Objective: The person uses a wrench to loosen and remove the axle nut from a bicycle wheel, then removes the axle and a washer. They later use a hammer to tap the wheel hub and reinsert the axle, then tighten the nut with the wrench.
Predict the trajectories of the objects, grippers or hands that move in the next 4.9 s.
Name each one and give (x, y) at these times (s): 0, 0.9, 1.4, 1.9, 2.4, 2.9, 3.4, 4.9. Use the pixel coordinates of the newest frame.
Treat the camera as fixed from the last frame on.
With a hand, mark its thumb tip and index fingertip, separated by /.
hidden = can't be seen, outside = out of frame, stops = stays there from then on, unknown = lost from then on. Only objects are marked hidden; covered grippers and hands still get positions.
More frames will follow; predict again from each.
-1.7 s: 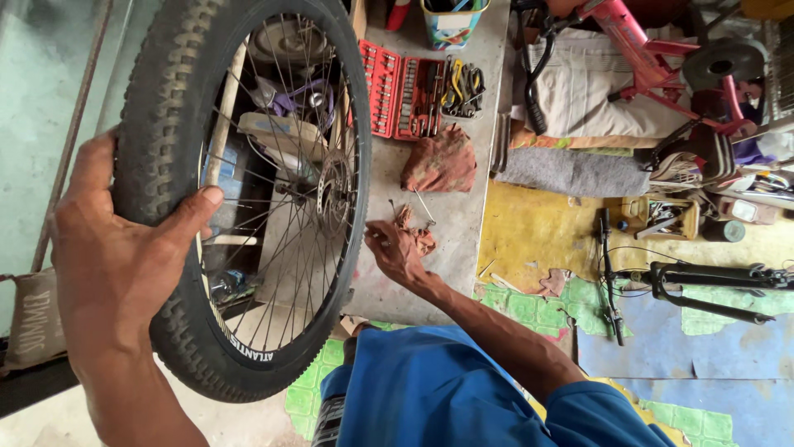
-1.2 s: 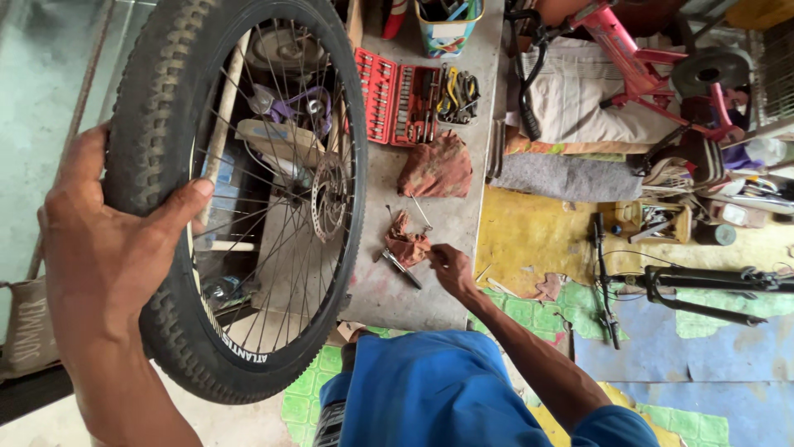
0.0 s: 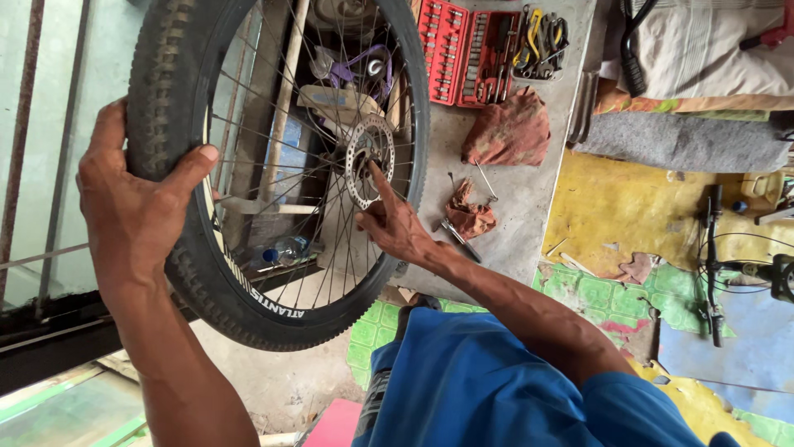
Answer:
black bicycle wheel with disc rotor: (305, 149) (311, 157) (326, 163) (331, 172) (331, 176) (333, 174) (335, 172) (329, 176)
ratchet wrench with black handle: (460, 241) (460, 241) (460, 241) (460, 241) (476, 221) (489, 203) (470, 226) (436, 210)
left hand: (211, 152)/(161, 104) (248, 175)/(182, 122) (317, 184)/(239, 119) (304, 181)/(231, 121) (300, 184)/(227, 127) (297, 189)/(229, 136) (300, 182)/(232, 129) (298, 170)/(226, 117)
right hand: (359, 216)/(374, 159) (381, 215)/(389, 165) (421, 221)/(415, 198) (447, 229)/(438, 196) (471, 220)/(466, 195) (490, 199)/(496, 178) (465, 221)/(471, 208) (456, 174)/(443, 162)

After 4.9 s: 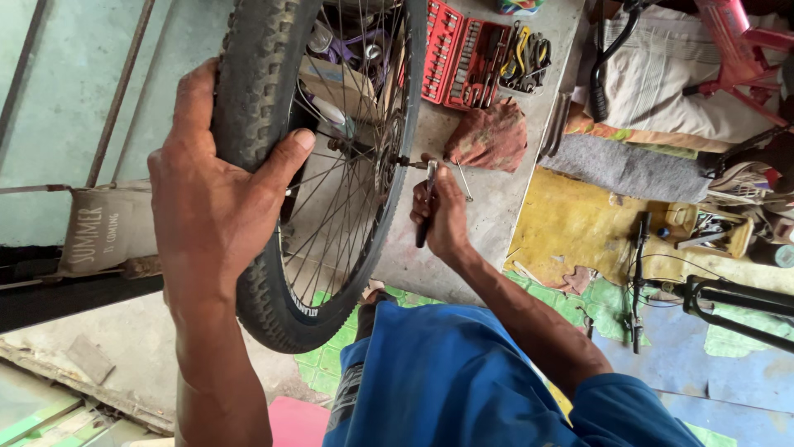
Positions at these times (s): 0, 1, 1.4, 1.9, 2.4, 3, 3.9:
black bicycle wheel with disc rotor: (340, 147) (333, 147) (333, 146) (331, 146) (326, 145) (321, 141) (332, 148)
ratchet wrench with black handle: (427, 201) (407, 192) (413, 172) (409, 196) (405, 198) (408, 200) (415, 190)
right hand: (439, 173)/(426, 160) (415, 167)/(408, 148) (414, 166)/(407, 142) (411, 164)/(405, 150) (410, 162)/(406, 152) (413, 157)/(409, 151) (413, 168)/(414, 136)

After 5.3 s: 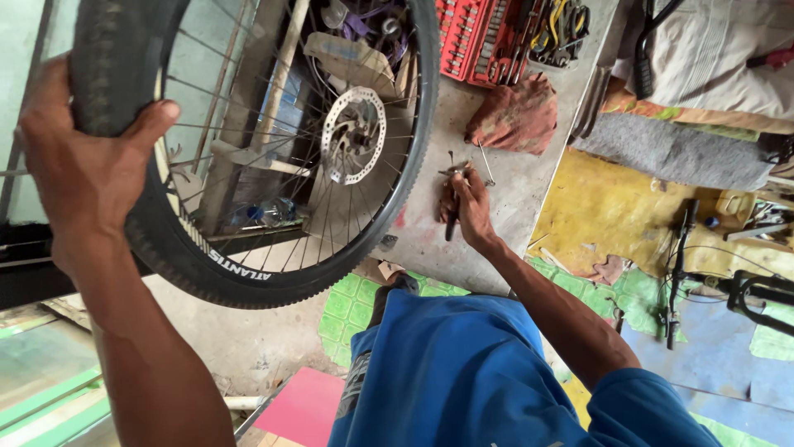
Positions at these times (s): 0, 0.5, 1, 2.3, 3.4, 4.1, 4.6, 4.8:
black bicycle wheel with disc rotor: (292, 118) (285, 118) (296, 116) (290, 124) (276, 128) (281, 125) (280, 119) (283, 113)
thin silver L-shaped wrench: (486, 166) (486, 166) hidden hidden (388, 136) (393, 142) (458, 139) (482, 137)
left hand: (168, 122)/(110, 83) (161, 130)/(89, 88) (177, 132)/(100, 88) (203, 121)/(121, 66) (205, 112)/(116, 69) (206, 112)/(123, 71) (204, 105)/(114, 49) (204, 96)/(113, 36)
right hand: (456, 170)/(450, 177) (458, 195)/(461, 175) (480, 141)/(478, 128) (402, 158)/(392, 137) (400, 136)/(380, 138) (400, 147)/(385, 134) (481, 122)/(488, 100) (448, 186)/(457, 182)

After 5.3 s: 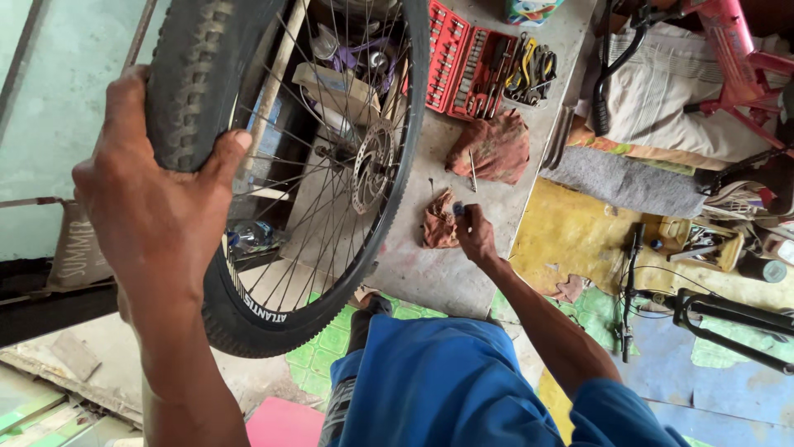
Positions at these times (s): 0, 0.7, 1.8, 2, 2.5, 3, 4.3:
black bicycle wheel with disc rotor: (316, 155) (315, 160) (316, 158) (317, 160) (315, 163) (310, 158) (328, 170)
ratchet wrench with black handle: (463, 217) (435, 228) (383, 210) (390, 203) (392, 196) (382, 211) (392, 231)
left hand: (244, 135)/(166, 81) (256, 124)/(173, 64) (261, 130)/(174, 71) (262, 132)/(174, 72) (260, 129)/(171, 70) (270, 135)/(171, 69) (289, 225)/(215, 165)
right hand: (453, 206)/(460, 200) (445, 204)/(433, 200) (395, 180)/(395, 161) (398, 177)/(396, 157) (395, 178)/(392, 157) (398, 177)/(394, 155) (404, 205)/(402, 184)

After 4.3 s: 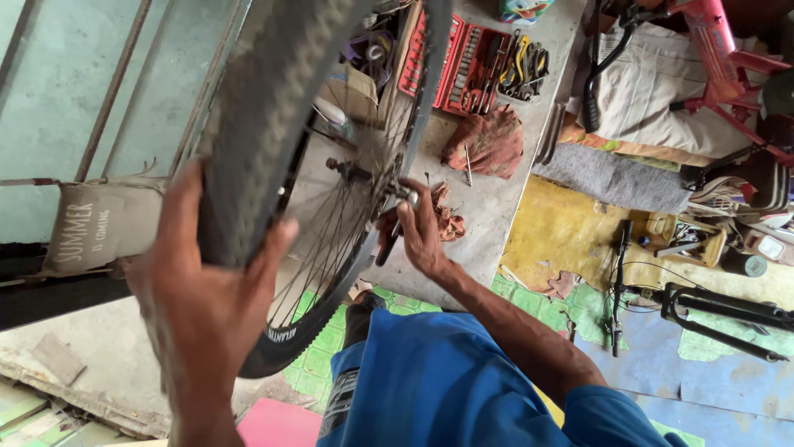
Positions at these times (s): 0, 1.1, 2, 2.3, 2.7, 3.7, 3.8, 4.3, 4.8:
black bicycle wheel with disc rotor: (333, 164) (400, 207) (333, 228) (334, 228) (441, 228) (451, 233) (450, 231) (453, 230) (456, 224)
ratchet wrench with black handle: (396, 228) (454, 279) (492, 237) (487, 236) (572, 286) (558, 324) (510, 324) (464, 295) (463, 286)
left hand: (293, 223)/(213, 160) (296, 284)/(262, 218) (230, 315)/(187, 279) (228, 320)/(190, 285) (336, 230)/(319, 204) (359, 228)/(319, 206) (383, 240)/(362, 221) (452, 262)/(444, 253) (460, 256)/(451, 252)
right hand: (404, 204)/(400, 182) (447, 277)/(451, 255) (488, 201)/(492, 207) (484, 199)/(486, 205) (578, 248)/(581, 254) (562, 301)/(560, 300) (512, 312)/(501, 314) (469, 279)/(461, 275) (470, 268)/(462, 261)

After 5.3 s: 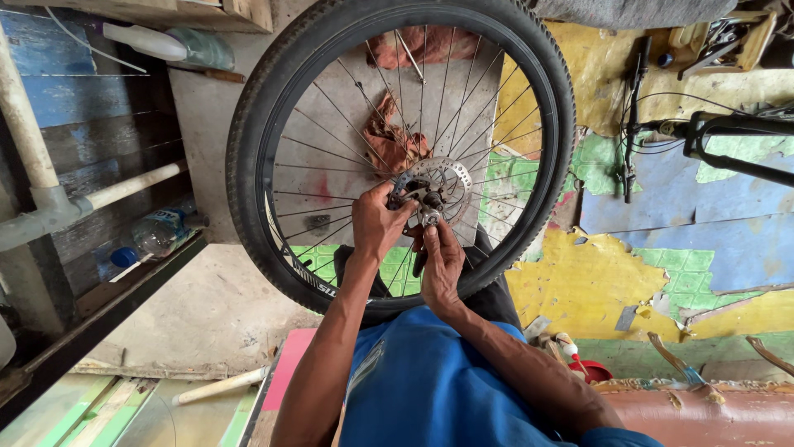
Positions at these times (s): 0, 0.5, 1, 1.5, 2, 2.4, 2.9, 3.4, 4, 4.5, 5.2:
ratchet wrench with black handle: (423, 245) (409, 245) (412, 249) (422, 246) (429, 239) (436, 233) (439, 231) (440, 231) (437, 236) (430, 242) (439, 236)
left hand: (419, 197)/(404, 195) (416, 198)/(403, 199) (432, 216)/(405, 198) (433, 214)/(407, 201) (427, 220)/(402, 208) (423, 224)/(401, 209) (419, 230)/(402, 211) (422, 230)/(402, 212) (421, 228)/(400, 211) (421, 225)/(400, 213) (428, 225)/(403, 213)
right hand: (429, 219)/(417, 206) (426, 216)/(412, 213) (426, 218)/(406, 222) (430, 221)/(411, 237) (428, 223)/(415, 240) (427, 226)/(427, 241) (427, 224)/(431, 235) (425, 233)/(433, 245) (412, 234)/(426, 245) (420, 237)/(411, 244) (430, 239)/(427, 230)

